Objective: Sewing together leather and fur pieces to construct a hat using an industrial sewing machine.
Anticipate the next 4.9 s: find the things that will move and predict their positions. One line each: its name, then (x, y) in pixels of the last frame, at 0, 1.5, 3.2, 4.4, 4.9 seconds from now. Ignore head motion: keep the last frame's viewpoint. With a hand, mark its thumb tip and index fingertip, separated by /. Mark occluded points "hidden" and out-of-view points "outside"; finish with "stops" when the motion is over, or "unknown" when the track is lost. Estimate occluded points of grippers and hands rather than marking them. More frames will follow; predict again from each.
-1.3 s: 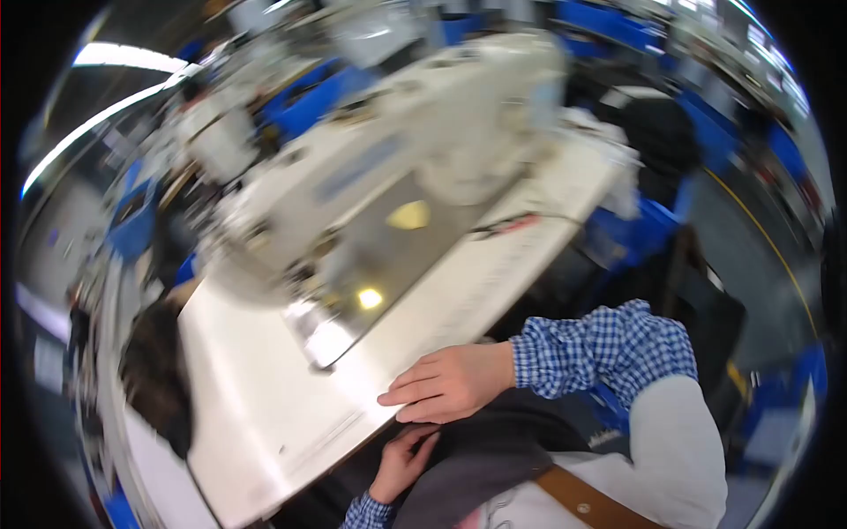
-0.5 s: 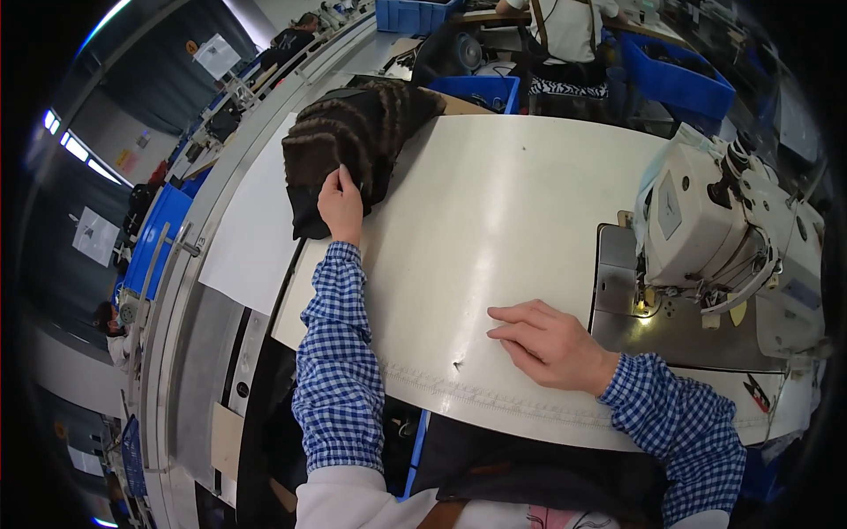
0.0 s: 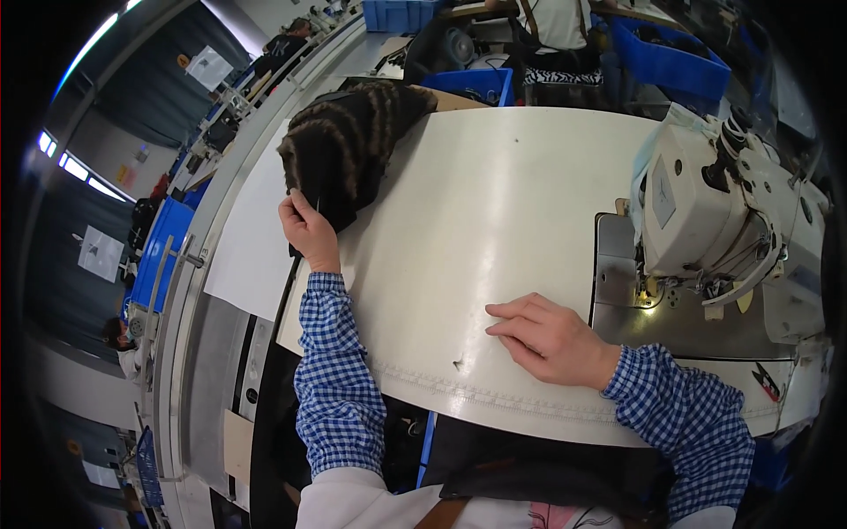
brown fur hat lining with black fabric edge: (322, 179) (455, 316) (752, 350) (767, 388) (714, 313)
dark blue-black hat panel with flap: hidden hidden hidden (333, 318) (515, 310)
left hand: (299, 190)/(306, 194) (319, 350)/(312, 332) (461, 337)/(459, 329) (305, 250)/(287, 224) (491, 323)/(501, 274)
right hand: (508, 341)/(499, 333) (578, 358)/(582, 347) (534, 360)/(528, 349) (533, 375)/(544, 360) (582, 378)/(593, 375)

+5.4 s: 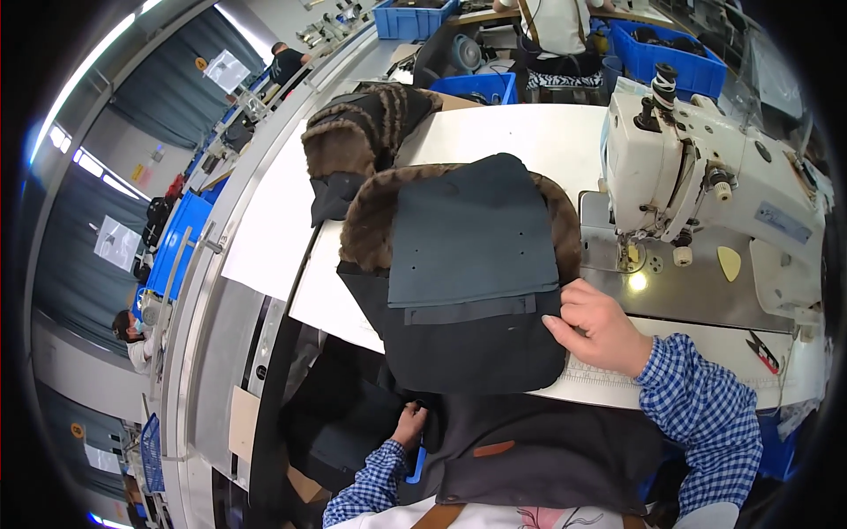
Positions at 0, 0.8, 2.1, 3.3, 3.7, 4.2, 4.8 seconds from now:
brown fur hat lining with black fabric edge: (450, 245) (447, 241) (449, 240) (428, 244) (432, 241) (426, 229) (436, 244)
dark blue-black hat panel with flap: (341, 434) (337, 435) (290, 397) (275, 442) (341, 455) (326, 453) (329, 443)
left hand: (428, 408)/(426, 406) (418, 412)/(414, 416) (207, 392)/(211, 380) (284, 459)/(280, 443) (382, 457)/(378, 445) (331, 444)/(320, 434) (369, 445)/(361, 422)
right hand: (548, 327)/(577, 333) (538, 337)/(564, 340) (536, 326)/(558, 328) (570, 299)/(570, 296) (579, 298)/(574, 291) (573, 300)/(588, 304) (543, 331)/(570, 332)

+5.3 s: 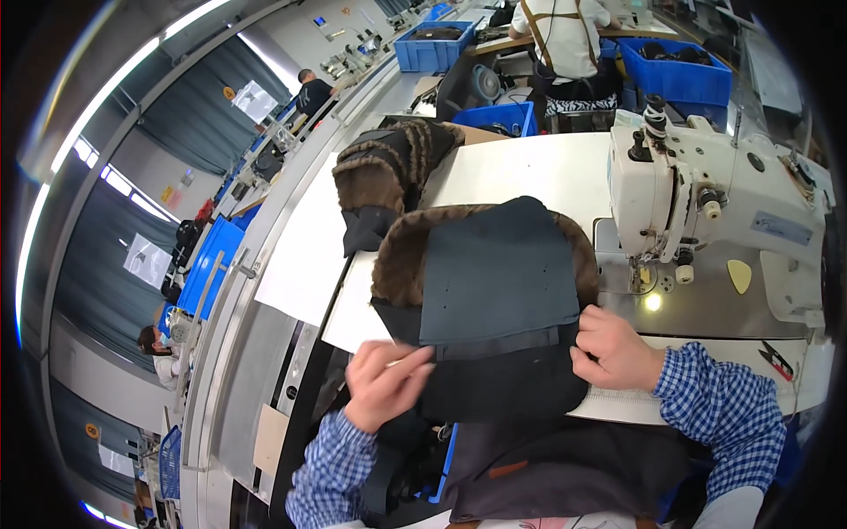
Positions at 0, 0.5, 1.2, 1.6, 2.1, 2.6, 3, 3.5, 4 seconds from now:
brown fur hat lining with black fabric edge: (476, 278) (513, 324) (514, 327) (524, 316) (519, 314) (519, 314) (520, 319) (530, 316) (547, 313)
dark blue-black hat panel with flap: (503, 313) (540, 363) (536, 369) (545, 365) (544, 375) (540, 370) (541, 371) (555, 373) (570, 369)
left hand: (429, 364)/(432, 352) (609, 367)/(632, 304) (603, 386)/(632, 331) (607, 336)/(610, 285) (593, 323)/(568, 310) (586, 315)/(557, 293) (574, 321)/(544, 296) (589, 320)/(563, 297) (602, 329)/(588, 308)
right hand: (575, 357)/(596, 358) (623, 406)/(649, 394) (629, 423)/(648, 408) (629, 404)/(653, 394) (631, 390)/(658, 390) (635, 379)/(671, 376) (630, 373)/(664, 372) (634, 349)/(638, 319) (635, 342)/(636, 354)

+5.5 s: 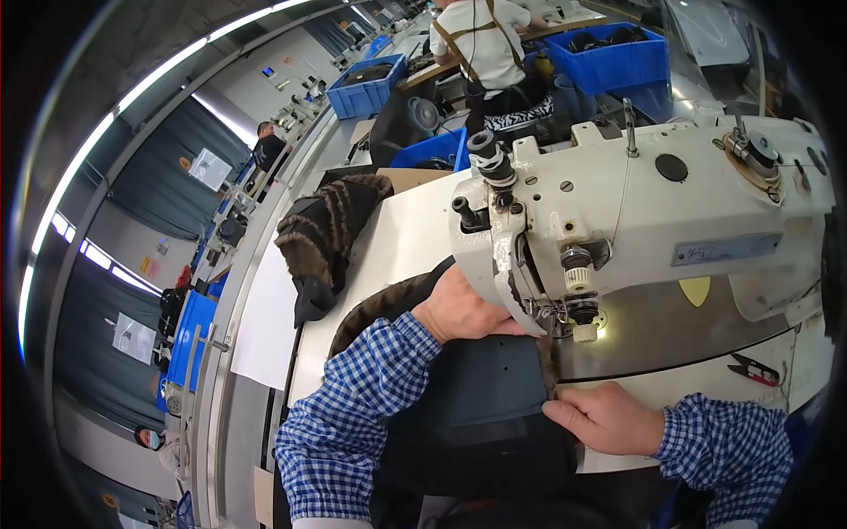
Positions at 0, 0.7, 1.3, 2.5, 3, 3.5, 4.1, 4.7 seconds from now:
brown fur hat lining with black fabric edge: (443, 344) (423, 345) (426, 342) (416, 328) (411, 341) (420, 347) (409, 340) (408, 322)
dark blue-black hat panel with flap: (476, 390) (482, 392) (493, 391) (469, 381) (447, 380) (437, 382) (436, 373) (415, 340)
yellow triangular tailor's chalk: (695, 288) (695, 288) (695, 288) (695, 288) (695, 288) (695, 288) (588, 369) (430, 440)
left hand: (532, 332)/(541, 283) (546, 316)/(514, 310) (549, 309)/(516, 306) (543, 311)/(525, 295) (478, 410)/(464, 363) (525, 458)/(507, 398) (505, 434)/(517, 397) (490, 423)/(474, 380)
right hand: (545, 421)/(572, 422) (559, 400)/(584, 412) (561, 389)/(591, 402) (514, 407)/(548, 412) (508, 396)/(539, 405) (626, 385)/(624, 359) (716, 284)/(706, 241) (478, 437)/(453, 415)

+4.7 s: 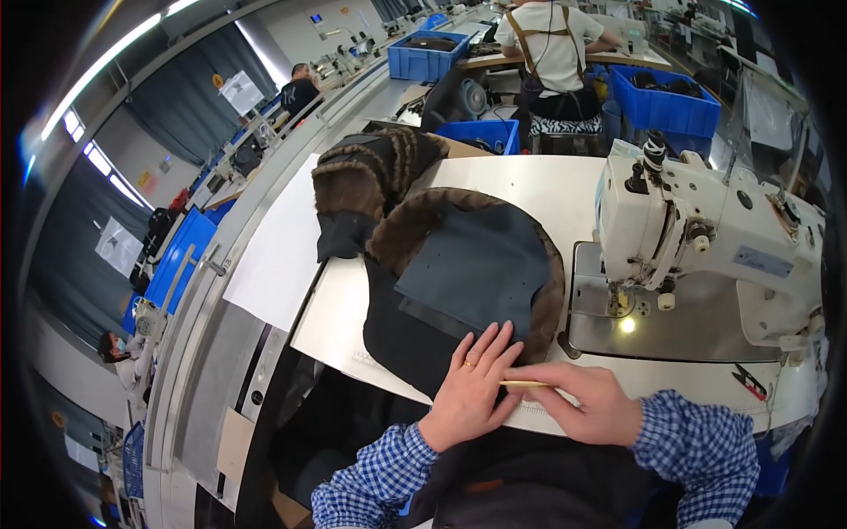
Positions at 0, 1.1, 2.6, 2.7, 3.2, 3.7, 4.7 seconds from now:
brown fur hat lining with black fabric edge: (461, 278) (456, 284) (445, 285) stops
dark blue-black hat panel with flap: (463, 298) (462, 319) stops
yellow triangular tailor's chalk: (524, 384) (538, 300) (522, 312) (522, 314) (520, 325) (522, 317) (526, 305)
left hand: (522, 393)/(517, 347) (475, 378)/(492, 357) (516, 384)/(515, 368) (516, 384)/(516, 368) (508, 387)/(510, 371) (509, 388)/(510, 374) (515, 392)/(516, 378)
right hand: (538, 396)/(522, 368) (547, 308)/(536, 297) (535, 324)/(526, 307) (534, 327)/(525, 310) (527, 340)/(516, 322) (535, 327)/(521, 314) (539, 309)/(526, 304)

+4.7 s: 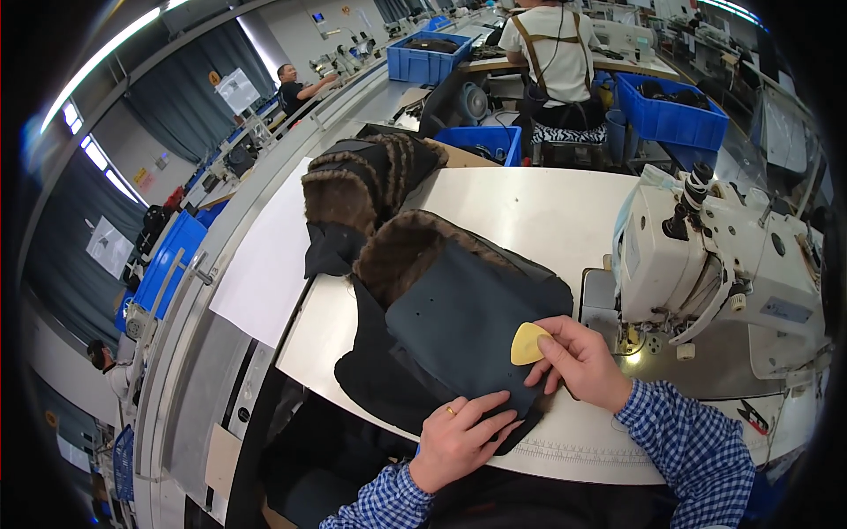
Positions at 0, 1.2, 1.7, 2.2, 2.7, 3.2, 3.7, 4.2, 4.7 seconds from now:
brown fur hat lining with black fabric edge: (443, 311) (452, 314) (452, 321) (458, 320) (446, 314) (445, 322) (459, 327) stops
dark blue-black hat panel with flap: (459, 346) (476, 335) (476, 333) (488, 342) (478, 336) (483, 343) (491, 335) stops
yellow triangular tailor's chalk: (529, 344) (563, 353) (564, 380) (550, 394) (546, 365) (578, 393) (572, 385) (559, 388) (584, 374)
left hand: (512, 426)/(513, 413) (512, 412)/(534, 396) (514, 412)/(530, 401) (507, 441)/(536, 430) (530, 427)/(538, 414) (536, 427)/(545, 414) (534, 421)/(542, 410) unknown
right hand: (542, 342)/(528, 334) (560, 353)/(556, 340) (564, 385)/(563, 366) (552, 401)/(550, 380) (546, 373)/(542, 361) (575, 401)/(578, 382) (570, 392)/(573, 372) (556, 396)/(562, 380) (578, 386)/(582, 365)

